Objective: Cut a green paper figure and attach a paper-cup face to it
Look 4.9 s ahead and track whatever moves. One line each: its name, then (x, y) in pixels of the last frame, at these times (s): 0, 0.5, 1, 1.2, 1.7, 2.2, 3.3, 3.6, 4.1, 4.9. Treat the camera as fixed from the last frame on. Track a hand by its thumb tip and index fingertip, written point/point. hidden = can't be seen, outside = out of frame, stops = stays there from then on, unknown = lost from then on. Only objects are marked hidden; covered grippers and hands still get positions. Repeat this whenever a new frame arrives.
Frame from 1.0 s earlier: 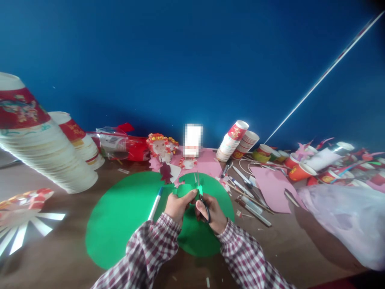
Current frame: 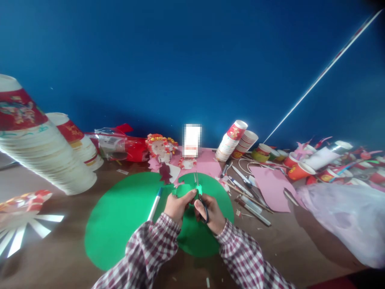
black-handled scissors: (199, 196) (199, 196) (199, 196) (204, 192) (212, 187) (213, 189) (210, 189) (214, 186) stops
green paper figure cutout: (186, 191) (186, 191) (186, 191) (182, 189) (181, 179) (185, 177) (169, 171) (169, 170) (172, 167) (205, 189)
left hand: (198, 189)/(186, 202) (198, 189)/(187, 201) (198, 189)/(187, 201) (194, 188)/(188, 196) (190, 186)/(184, 186) (187, 182)/(183, 184) (176, 177)/(169, 180) (175, 176)/(169, 179) (172, 175)/(171, 174) (208, 206)/(198, 195)
right hand: (195, 201)/(196, 209) (194, 200)/(197, 209) (193, 200)/(198, 209) (197, 195)/(199, 199) (206, 194)/(211, 180) (209, 194)/(217, 181) (210, 192)/(214, 190) (197, 202)/(192, 196) (187, 202)/(184, 199) (208, 188)/(210, 190)

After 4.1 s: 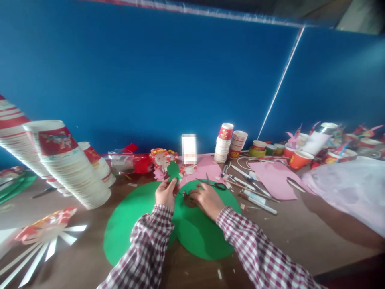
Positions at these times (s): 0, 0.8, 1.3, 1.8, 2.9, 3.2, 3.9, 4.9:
black-handled scissors: (212, 184) (212, 184) (212, 184) (212, 184) (212, 184) (210, 185) (212, 186) (198, 192)
green paper figure cutout: (173, 171) (204, 185) (199, 189) (196, 195) (195, 186) (185, 182) (182, 181) (173, 179)
left hand: (174, 178)/(173, 178) (208, 199)/(200, 192) (199, 186)/(196, 184) (196, 185)/(194, 186) (200, 189)/(194, 190) (191, 184)/(186, 187) (189, 184)/(181, 187) (183, 179)/(173, 185)
right hand: (191, 201)/(188, 199) (205, 182)/(208, 185) (201, 188)/(205, 189) (196, 192)/(200, 193) (203, 186)/(206, 186) (206, 185)/(209, 184) (215, 191)/(215, 187) (198, 199)/(194, 191)

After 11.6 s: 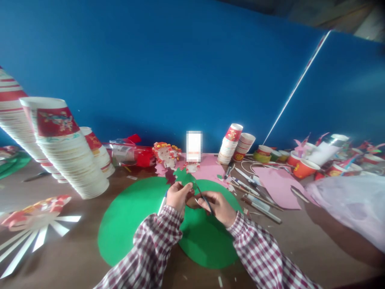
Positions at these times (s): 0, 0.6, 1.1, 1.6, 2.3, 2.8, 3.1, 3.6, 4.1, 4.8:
left hand: (195, 181)/(185, 187) (194, 181)/(185, 187) (196, 183)/(187, 188) (197, 184)/(192, 188) (198, 184)/(192, 187) (197, 184)/(192, 184) (197, 183)/(192, 184) (197, 184)/(192, 184) (196, 183)/(189, 185) (195, 184)/(189, 183)

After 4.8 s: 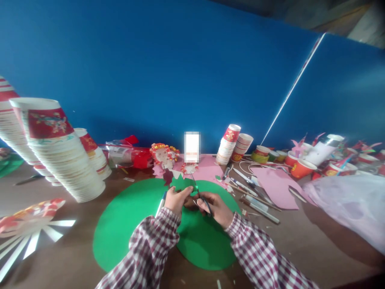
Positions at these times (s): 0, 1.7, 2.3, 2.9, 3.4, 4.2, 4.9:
black-handled scissors: (199, 194) (197, 193) (197, 193) (197, 192) (197, 192) (211, 186) (213, 185)
green paper figure cutout: (183, 184) (184, 188) (184, 188) (183, 188) (183, 188) (184, 181) (198, 182)
left hand: (194, 185)/(187, 184) (194, 184)/(179, 190) unknown
right hand: (197, 201)/(193, 200) (196, 199)/(194, 202) (196, 199)/(195, 204) (195, 198)/(196, 205) (195, 198)/(196, 205) (209, 195)/(212, 187) (206, 188)/(207, 183)

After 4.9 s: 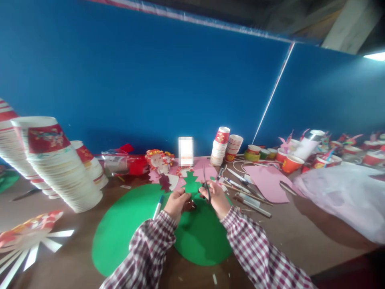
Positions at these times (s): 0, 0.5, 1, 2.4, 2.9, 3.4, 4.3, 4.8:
black-handled scissors: (206, 185) (212, 183) (211, 184) (203, 190) (203, 187) (203, 187) (203, 187) (203, 192)
green paper figure cutout: (192, 184) (201, 187) (197, 184) (197, 203) (195, 205) (195, 198) (195, 198) (194, 202)
left hand: (195, 192)/(192, 192) (193, 192)/(189, 184) (187, 187)/(183, 182) (187, 187)/(189, 186) (186, 186)/(188, 185) (194, 193)/(189, 186) (191, 190)/(190, 188) (190, 190)/(191, 188)
right hand: (199, 188)/(201, 183) (203, 186)/(208, 185) (200, 191)/(205, 184) (205, 194)/(209, 188) (196, 197)/(194, 193) (198, 193)/(197, 188) (199, 191)/(199, 196) (202, 195)/(206, 191)

